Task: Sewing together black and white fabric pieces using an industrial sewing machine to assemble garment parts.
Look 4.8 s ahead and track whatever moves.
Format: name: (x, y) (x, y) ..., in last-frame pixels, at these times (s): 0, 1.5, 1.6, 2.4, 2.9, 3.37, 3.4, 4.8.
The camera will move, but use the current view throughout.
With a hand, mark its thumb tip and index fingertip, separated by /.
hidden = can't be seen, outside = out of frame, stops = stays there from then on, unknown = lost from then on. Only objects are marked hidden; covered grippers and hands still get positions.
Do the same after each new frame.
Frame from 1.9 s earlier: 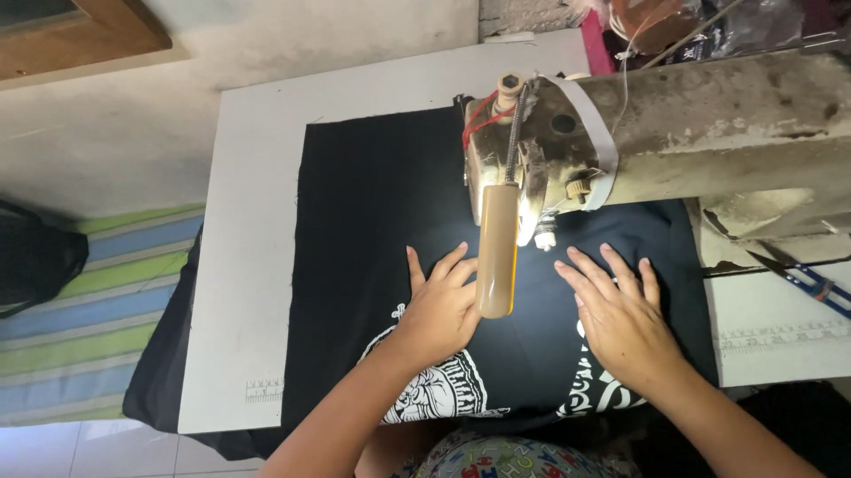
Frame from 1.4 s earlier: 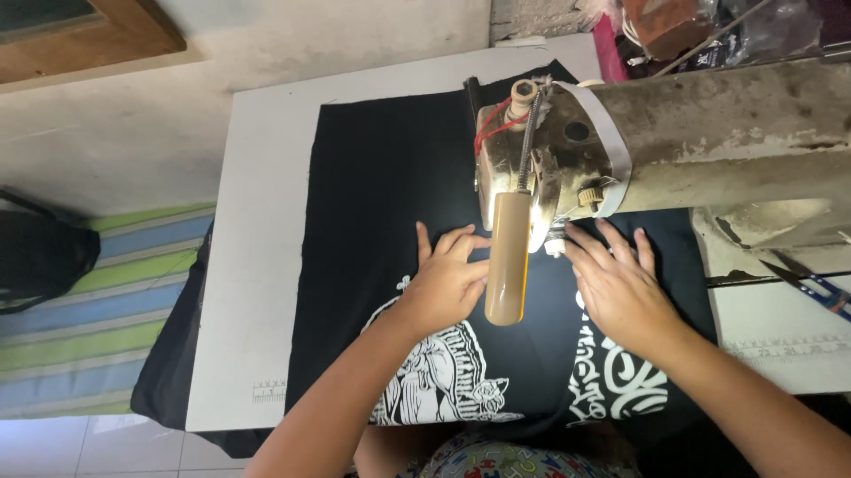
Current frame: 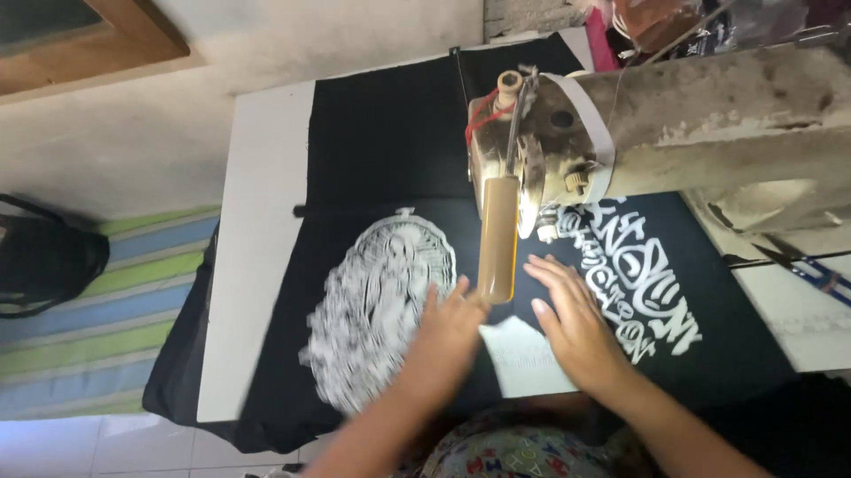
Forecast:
black fabric with white prints: (465, 226) (450, 186) (451, 188) (459, 201) (424, 248) (458, 312) (464, 317) (498, 315)
left hand: (466, 338)/(491, 307) (481, 265)/(484, 259) (479, 262)/(484, 256) (475, 161)/(485, 132) (428, 207)/(402, 196) (444, 292)/(475, 262) (455, 296)/(476, 271) (475, 327)/(491, 298)
right hand: (537, 305)/(524, 273) (540, 275)/(515, 250) (537, 273)/(516, 250) (440, 382)/(413, 365) (548, 376)/(536, 370) (539, 312)/(527, 271) (538, 310)/(526, 271) (536, 330)/(521, 289)

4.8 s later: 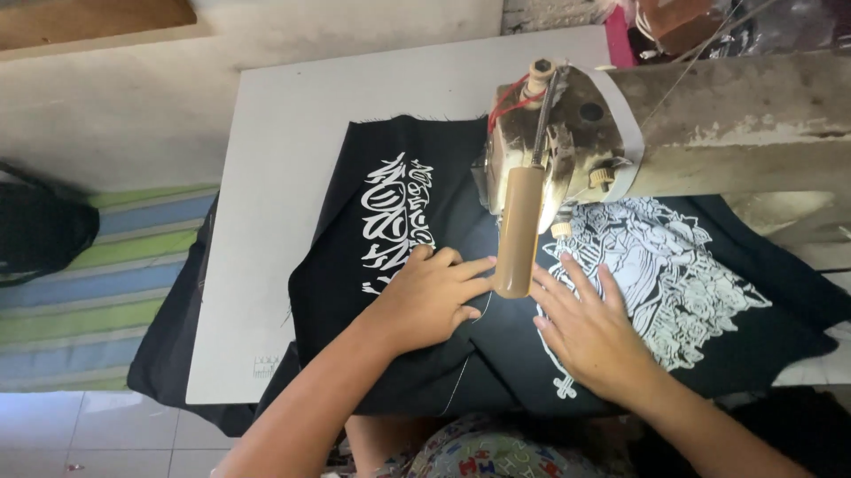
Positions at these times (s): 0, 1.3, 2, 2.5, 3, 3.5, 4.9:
black fabric with white prints: (499, 305) (507, 308) (519, 273) (516, 260) (513, 251) (508, 248) (459, 165)
left hand: (475, 316)/(492, 288) (476, 311)/(486, 277) (510, 351)/(513, 287) (505, 305)/(501, 253) (519, 381)/(517, 324) (517, 362)/(514, 305) (473, 265)/(492, 259)
right hand: (536, 322)/(523, 280) (543, 236)/(550, 239) (546, 269)/(521, 242) (545, 242)/(530, 218) (549, 304)/(519, 274) (548, 283)/(519, 254) (558, 249)/(559, 240)

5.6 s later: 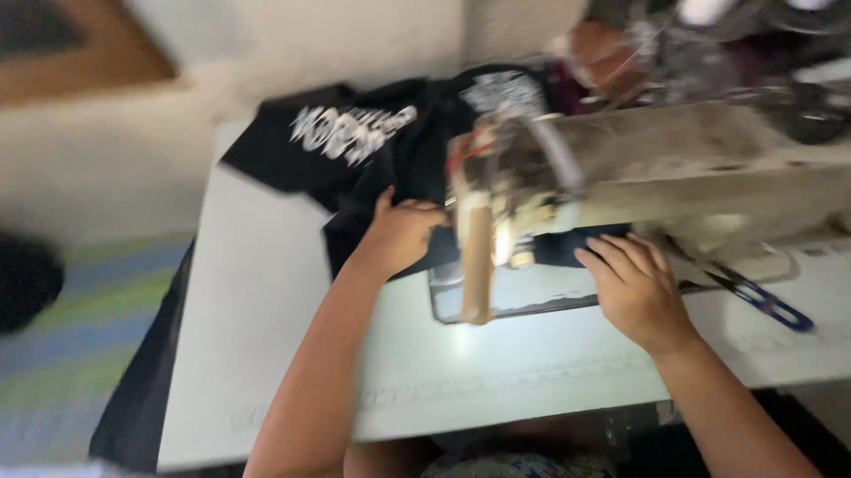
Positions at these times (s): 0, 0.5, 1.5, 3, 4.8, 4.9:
black fabric with white prints: (419, 166) (365, 150) (340, 344) (324, 321) (312, 250) (312, 250)
blue thread snips: (758, 297) (753, 295) hidden (575, 263) stops
left hand: (432, 223)/(445, 224) (391, 182)/(396, 149) (354, 367)/(333, 371) (423, 283)/(411, 239) outside outside
right hand: (593, 264)/(583, 252) (735, 300)/(762, 284) (464, 273)/(481, 281) (459, 425)/(444, 401) unknown

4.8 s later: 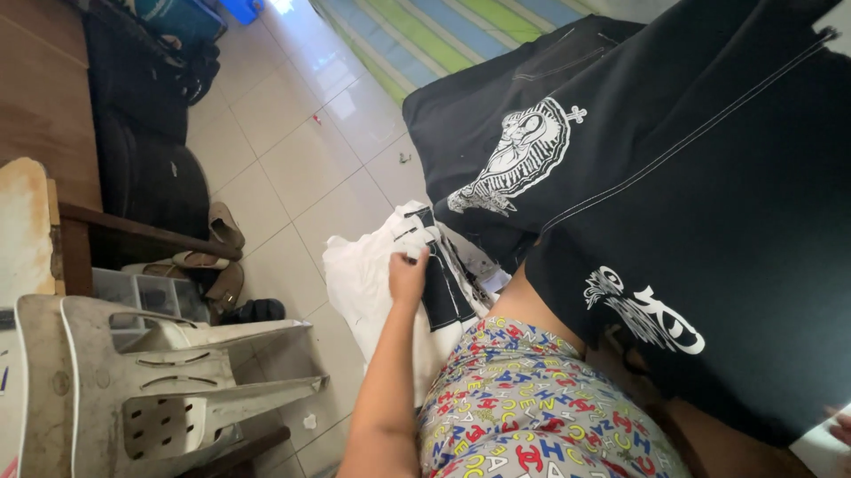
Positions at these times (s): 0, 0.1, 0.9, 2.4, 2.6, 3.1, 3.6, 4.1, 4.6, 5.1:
white fabric piece: (386, 285) (384, 286) (619, 288) (735, 266) (738, 263) (740, 266) (735, 263) (741, 264) (745, 270) (728, 264)
left hand: (422, 250)/(408, 259) (419, 253)/(405, 255) (573, 152)/(566, 142) outside outside outside outside outside outside outside

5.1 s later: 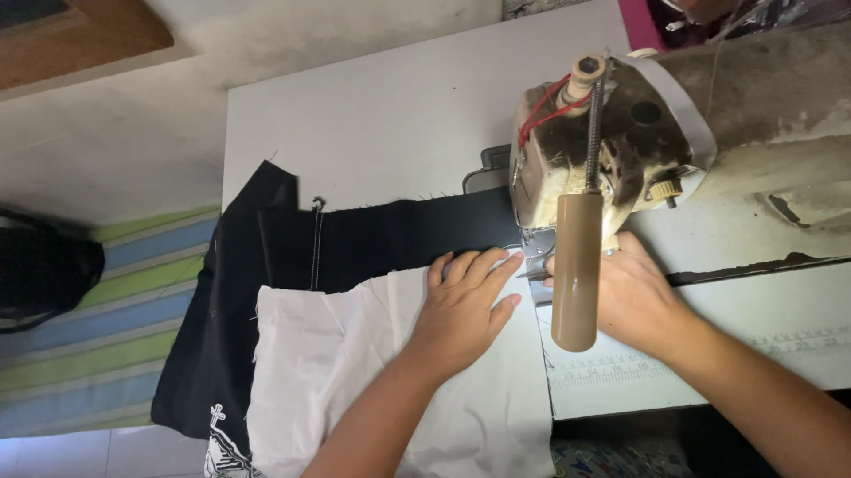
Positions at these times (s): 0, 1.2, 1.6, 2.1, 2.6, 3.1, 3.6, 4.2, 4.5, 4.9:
black fabric with white prints: (332, 252) (332, 252) (332, 252) (331, 259) (334, 262) (334, 261) (335, 236) (335, 234) (334, 235) (333, 240)
white fabric piece: (402, 372) (403, 373) (400, 375) (399, 382) (399, 384) (401, 383) (421, 354) (422, 349) (427, 354) (429, 364)
blue thread snips: (540, 275) (535, 277) (536, 277) (657, 246) stops
left hand: (514, 298)/(517, 262) (513, 300)/(516, 263) (514, 300)/(516, 264) (496, 284)/(512, 268) (505, 261)/(515, 271) (499, 323)/(510, 281) (508, 273)/(515, 239) (509, 269)/(515, 236) (472, 285)/(469, 236) (293, 347)/(293, 350)
right hand: (560, 277)/(564, 285) (580, 278)/(551, 275) (573, 275)/(566, 289) (522, 343)/(514, 307) (524, 341)/(518, 305) (523, 343)/(520, 303) (551, 298)/(540, 279) (554, 294)/(539, 276) (558, 337)/(544, 299) (600, 442)/(573, 423)

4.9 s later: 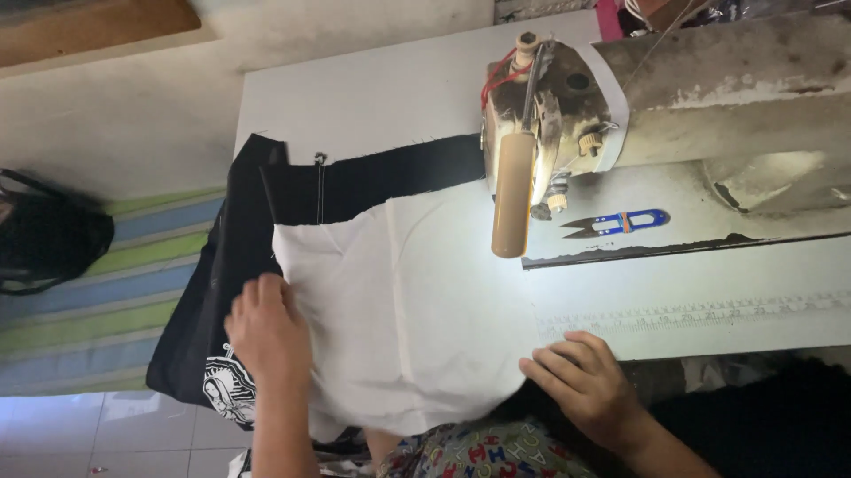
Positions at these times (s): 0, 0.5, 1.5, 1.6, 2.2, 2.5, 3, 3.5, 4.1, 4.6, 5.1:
black fabric with white prints: (326, 199) (326, 194) (314, 161) (313, 158) (328, 149) stops
white fabric piece: (403, 312) (397, 313) (388, 285) (387, 282) (393, 278) (393, 280) (392, 279) (390, 278) (393, 279) stops
blue thread snips: (617, 223) (617, 223) (617, 223) (617, 223) (617, 223) (617, 225) (574, 235) (531, 244) (526, 253) hidden hidden
left hand: (284, 295)/(284, 298) (355, 287)/(341, 247) (343, 241)/(341, 211) (341, 236)/(340, 206) (293, 236)/(281, 249) (450, 345)/(439, 277) (447, 350)/(449, 328) (438, 348)/(441, 323) (458, 350)/(458, 323) (478, 391)/(515, 325) (479, 392)/(515, 326)
right hand: (546, 380)/(525, 365) (526, 380)/(519, 371) (514, 331)/(503, 331) (526, 331)/(502, 325) (505, 375)/(497, 375) (620, 239)/(613, 210) (587, 230)/(559, 226) (541, 237)/(547, 236) (537, 245)/(549, 254) (567, 244)/(548, 257) (569, 246)/(554, 260)

